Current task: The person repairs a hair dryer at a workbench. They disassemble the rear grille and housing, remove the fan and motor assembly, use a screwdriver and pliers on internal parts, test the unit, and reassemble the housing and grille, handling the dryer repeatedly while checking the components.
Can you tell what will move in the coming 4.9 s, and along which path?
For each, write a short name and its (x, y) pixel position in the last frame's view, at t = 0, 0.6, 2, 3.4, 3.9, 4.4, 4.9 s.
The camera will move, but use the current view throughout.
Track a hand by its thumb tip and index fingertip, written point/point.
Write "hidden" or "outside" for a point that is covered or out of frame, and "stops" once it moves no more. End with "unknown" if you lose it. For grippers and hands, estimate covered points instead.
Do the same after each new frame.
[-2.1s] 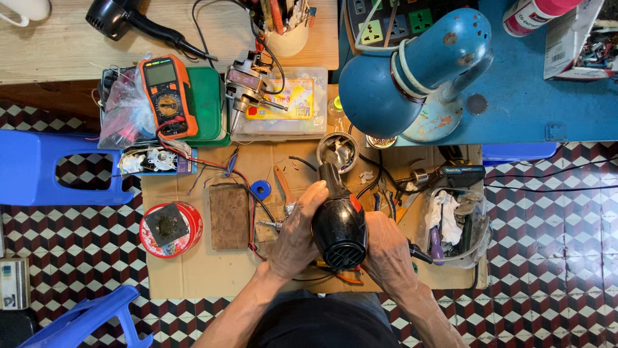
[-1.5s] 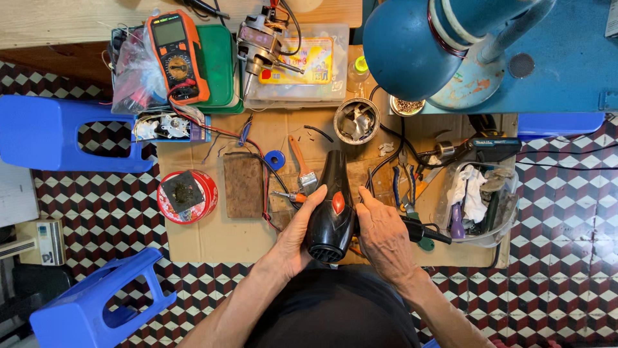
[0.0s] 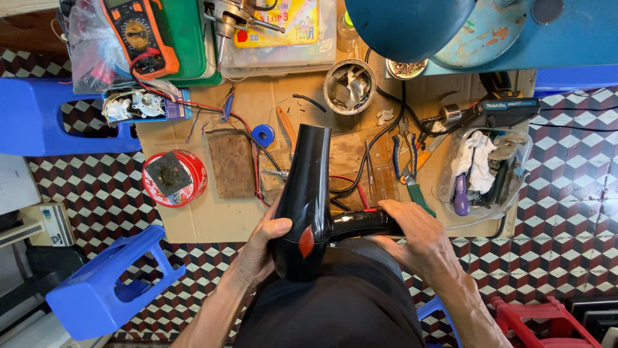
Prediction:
black hair dryer with red accent: (307, 217) (301, 216) (324, 155) (322, 169) (320, 172) (314, 178) (310, 174)
left hand: (286, 222)/(303, 185) (276, 209)/(303, 198) (311, 225)/(329, 193) (390, 192)/(381, 168) (368, 179)/(378, 183) (366, 170)/(372, 183) (359, 176)/(367, 187)
right hand: (373, 239)/(384, 204) (365, 242)/(380, 207) (373, 216)/(369, 233) (400, 221)/(409, 194) (408, 225)/(410, 201) (407, 227)/(412, 223) (399, 235)/(405, 225)

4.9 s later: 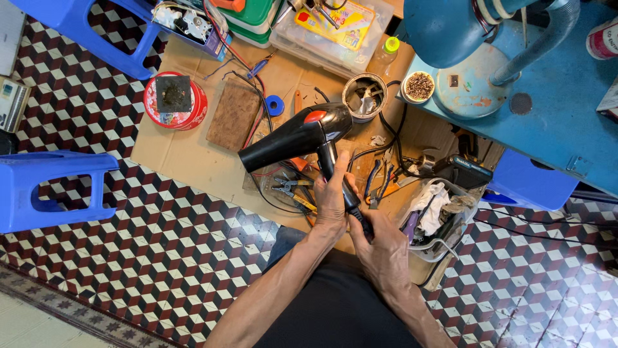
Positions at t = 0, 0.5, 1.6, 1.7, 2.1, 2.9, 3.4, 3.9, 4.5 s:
black hair dryer with red accent: (306, 137) (324, 141) (383, 143) (385, 146) (383, 150) (343, 139) (358, 147) (393, 154) (352, 157)
left hand: (344, 155)/(345, 170) (362, 186)/(354, 187) (365, 205)/(348, 197) (367, 207)/(349, 202) (365, 212)/(349, 209) (349, 206)/(347, 222) (366, 204)/(355, 223) (384, 221)/(380, 222) (356, 204)/(353, 214)
right hand: (353, 222)/(361, 218) (354, 170)/(351, 180) (369, 185)/(353, 178) (366, 192)/(348, 185) (360, 193)/(344, 189) (363, 171)/(338, 167) (376, 175)/(348, 176) (386, 183)/(377, 178) (340, 182)/(345, 179)

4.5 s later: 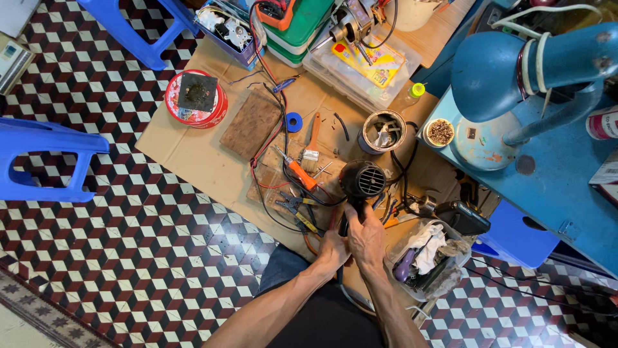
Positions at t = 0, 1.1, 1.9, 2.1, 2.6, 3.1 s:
black hair dryer with red accent: (362, 186) (363, 190) (372, 192) (381, 179) (405, 186) (397, 179)
left hand: (358, 232)/(352, 241) (363, 238)/(358, 243) (344, 218)/(333, 210) (354, 221)/(339, 213) (354, 228)/(347, 216) (379, 246)/(366, 256)
right hand: (349, 208)/(353, 206) (371, 156)/(378, 153) (383, 237)/(418, 193) (405, 211)/(420, 186) (389, 202)/(385, 196) (398, 201)/(376, 197)

